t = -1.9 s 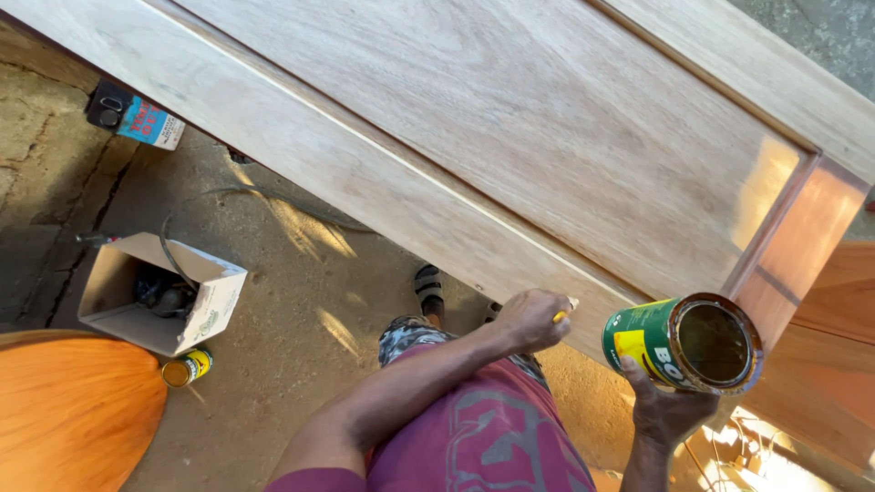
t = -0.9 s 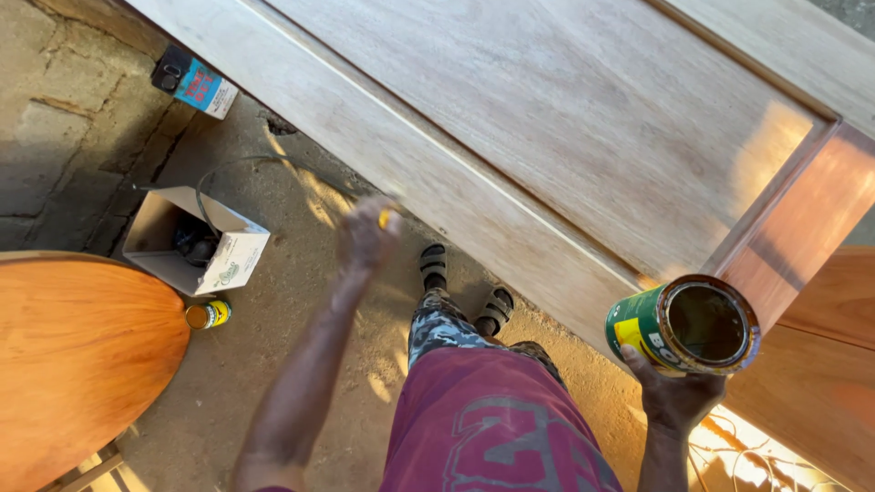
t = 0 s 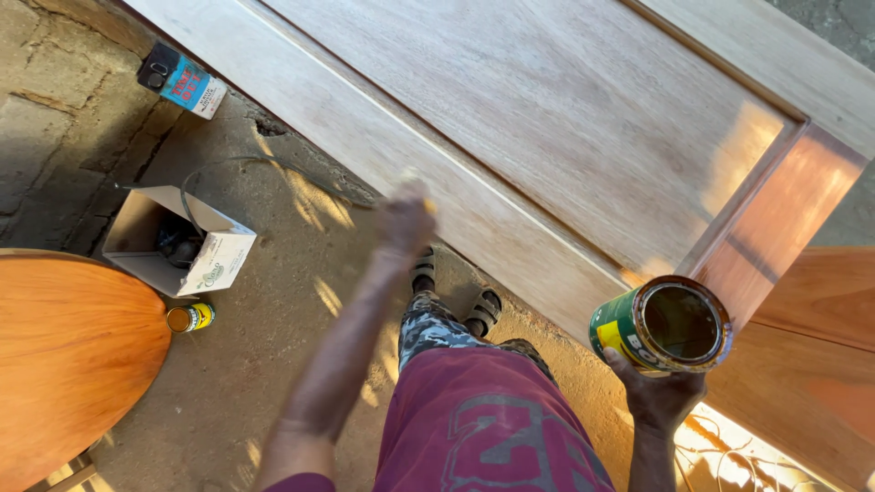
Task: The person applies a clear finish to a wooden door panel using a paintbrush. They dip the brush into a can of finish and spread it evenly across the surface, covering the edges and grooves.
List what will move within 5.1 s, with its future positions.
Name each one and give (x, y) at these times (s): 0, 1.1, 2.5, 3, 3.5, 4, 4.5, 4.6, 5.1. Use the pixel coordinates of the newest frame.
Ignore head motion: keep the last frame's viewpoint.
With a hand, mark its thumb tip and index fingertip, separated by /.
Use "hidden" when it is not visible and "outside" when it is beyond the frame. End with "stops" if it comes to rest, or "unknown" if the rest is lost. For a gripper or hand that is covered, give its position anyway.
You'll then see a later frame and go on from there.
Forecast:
yellow-handled paintbrush: (418, 193) (519, 230) (539, 233) (632, 307) (628, 302) (626, 299) (611, 300) stops
open green and yellow can of finish: (662, 327) (661, 324) (619, 310) (635, 329) (633, 328) (634, 323) (642, 318) stops
left hand: (426, 197)/(416, 188) (519, 219)/(515, 223) (532, 227)/(537, 229) (631, 317)/(620, 307) (624, 312)/(606, 301) (625, 310)/(606, 299) (615, 307)/(606, 302) (611, 304)/(606, 302) (588, 284)/(594, 286)
right hand: (609, 350)/(670, 322) (609, 347)/(676, 322) (585, 339)/(653, 303) (585, 346)/(672, 310) (582, 343)/(670, 309) (584, 345)/(671, 311) (593, 341)/(676, 309) (593, 342)/(674, 308) (595, 350)/(656, 322)

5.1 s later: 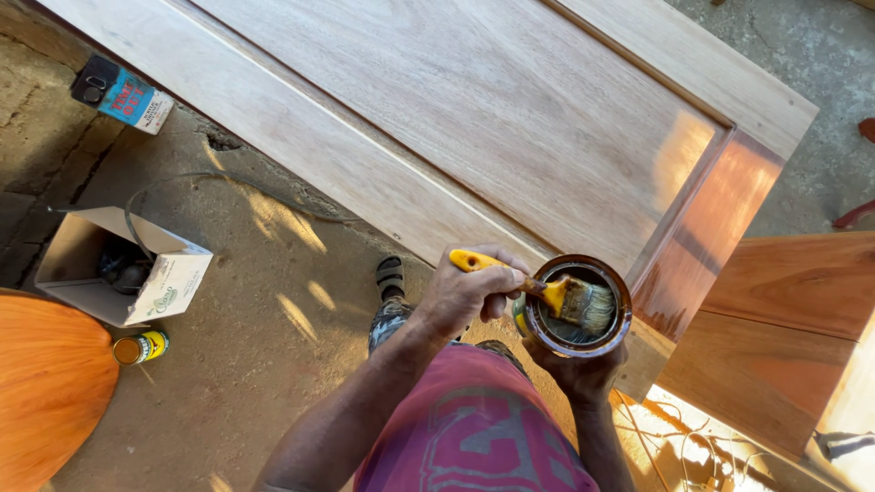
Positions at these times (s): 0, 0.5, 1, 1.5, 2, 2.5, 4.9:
yellow-handled paintbrush: (533, 286) (528, 291) (512, 301) (519, 330) (461, 314) (370, 177) (458, 200)
open green and yellow can of finish: (574, 307) (573, 306) (567, 310) (557, 309) (559, 292) (578, 277) (599, 282)
left hand: (514, 274)/(522, 277) (505, 283)/(515, 281) (499, 308)/(510, 297) (512, 363)/(521, 347) (458, 347)/(462, 325) (369, 174)/(370, 173) (453, 208)/(451, 208)
right hand: (534, 342)/(589, 310) (535, 339)/(591, 329) (527, 345)/(584, 301) (523, 344)/(580, 297) (522, 325)/(583, 283) (532, 302)/(601, 270) (544, 350)/(609, 336)

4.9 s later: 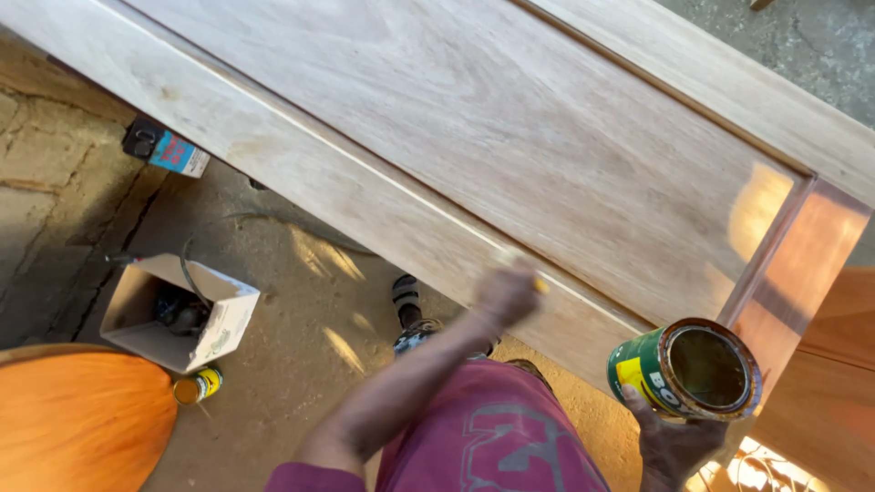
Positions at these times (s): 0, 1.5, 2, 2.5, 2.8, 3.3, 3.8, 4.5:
yellow-handled paintbrush: (525, 272) (425, 278) (335, 253) (545, 345) (349, 193) (577, 349) (366, 228) (520, 272)
open green and yellow can of finish: (686, 370) hidden hidden hidden (717, 381) (726, 369) (693, 361) (706, 387)
left hand: (521, 280)/(517, 279) (420, 276)/(420, 278) (336, 251)/(339, 256) (535, 340)/(538, 338) (365, 198)/(362, 206) (571, 349)/(570, 343) (360, 229)/(356, 235) (540, 277)/(539, 283)

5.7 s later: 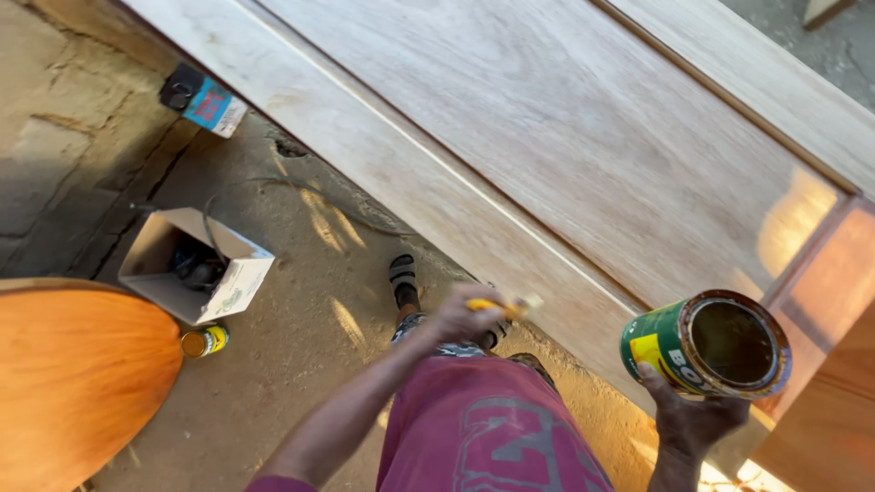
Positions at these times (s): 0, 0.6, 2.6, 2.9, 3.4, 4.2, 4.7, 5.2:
yellow-handled paintbrush: (503, 306) (484, 255) (285, 110) (384, 164) (307, 132) (331, 127) (471, 231) (314, 124)
open green and yellow can of finish: (707, 346) (609, 287) (565, 266) (555, 263) (570, 263) (593, 262) stops
left hand: (497, 309)/(501, 306) (476, 255)/(480, 257) (275, 100)/(283, 105) (381, 161)/(379, 145) (314, 137)/(316, 133) (332, 124)/(332, 127) (471, 230)/(463, 234) (324, 124)/(325, 127)
right hand: (640, 366)/(704, 350) (555, 309)/(618, 288) (496, 337)/(561, 327) (502, 280)/(570, 264) unknown

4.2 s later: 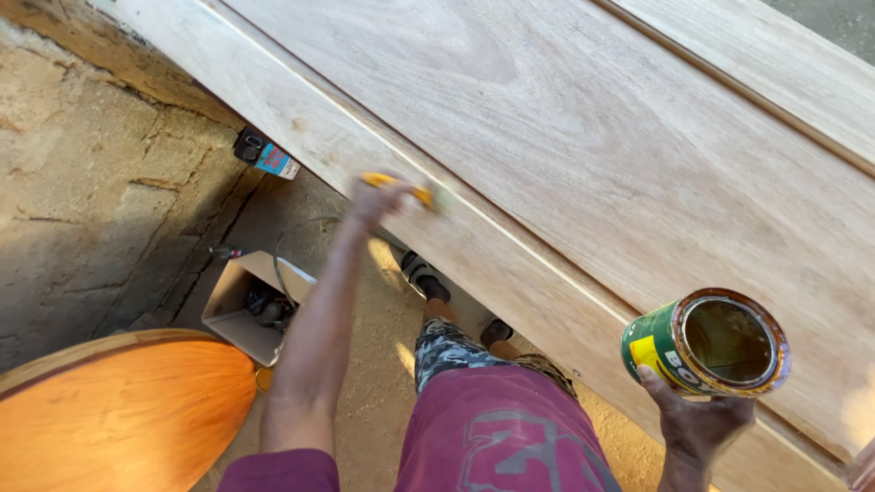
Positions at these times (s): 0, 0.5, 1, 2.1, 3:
yellow-handled paintbrush: (407, 190) (554, 292) (391, 187) (512, 294) (563, 366)
open green and yellow can of finish: (707, 344) (701, 341) (709, 338) (737, 346) (731, 359)
left hand: (409, 187)/(409, 189) (555, 292)/(546, 295) (400, 187)/(401, 189) (515, 303)/(506, 305) (554, 366)/(562, 362)
right hand: (648, 367)/(717, 348) (642, 362)/(716, 347) (649, 359)/(720, 343) (665, 365)/(731, 359) (664, 377)/(733, 367)

